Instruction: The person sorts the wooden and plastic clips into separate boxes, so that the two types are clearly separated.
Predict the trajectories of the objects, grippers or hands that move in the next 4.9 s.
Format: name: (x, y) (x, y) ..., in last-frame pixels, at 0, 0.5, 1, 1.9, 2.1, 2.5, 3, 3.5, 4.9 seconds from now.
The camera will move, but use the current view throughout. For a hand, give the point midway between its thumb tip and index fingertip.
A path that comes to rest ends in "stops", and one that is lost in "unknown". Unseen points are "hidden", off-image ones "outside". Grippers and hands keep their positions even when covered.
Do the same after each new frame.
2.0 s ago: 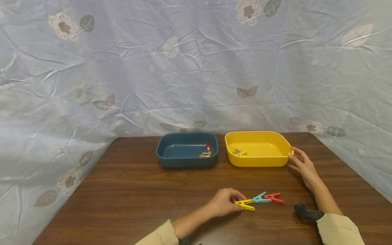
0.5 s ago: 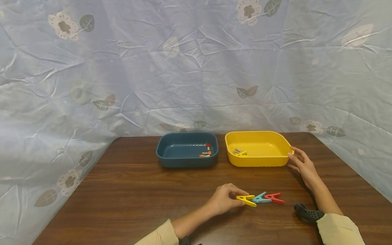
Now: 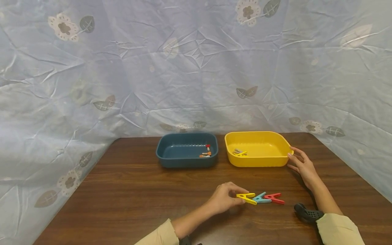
yellow plastic clothespin: (246, 197) (246, 187) (248, 176) (243, 155) (242, 152) (239, 144) (239, 146) (239, 146) (236, 147)
left hand: (246, 196) (245, 186) (247, 175) (244, 155) (242, 151) (240, 144) stops

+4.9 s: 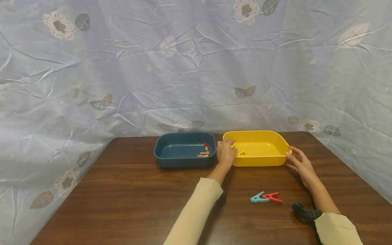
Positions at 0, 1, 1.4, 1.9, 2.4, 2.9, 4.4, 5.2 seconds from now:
light blue plastic clothespin: (258, 199) (258, 199) (258, 199) (258, 199) (259, 198) (258, 196) (260, 188) (260, 171)
left hand: (235, 145) (247, 146) (263, 175) (261, 192) (256, 198) (255, 195) (256, 188) (256, 171)

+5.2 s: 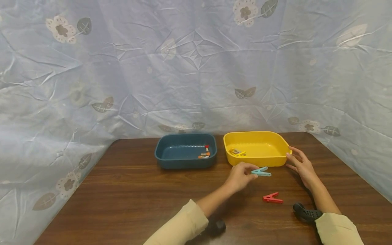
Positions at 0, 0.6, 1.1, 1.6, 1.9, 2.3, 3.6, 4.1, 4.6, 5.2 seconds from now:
light blue plastic clothespin: (260, 172) (259, 155) (254, 150) (254, 151) (254, 151) (254, 151) hidden hidden hidden hidden
left hand: (257, 172) (257, 155) (252, 150) (252, 151) (252, 151) (252, 151) (251, 149) (254, 152) (262, 165) (271, 190)

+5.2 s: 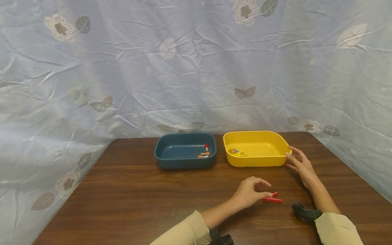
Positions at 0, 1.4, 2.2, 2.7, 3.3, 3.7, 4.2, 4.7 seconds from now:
red plastic clothespin: (271, 198) (271, 195) (270, 188) (269, 181) (268, 173) (266, 169) (262, 162) (259, 151)
left hand: (270, 190) (267, 195) (265, 187) (264, 181) (263, 173) (261, 169) (259, 161) (256, 151)

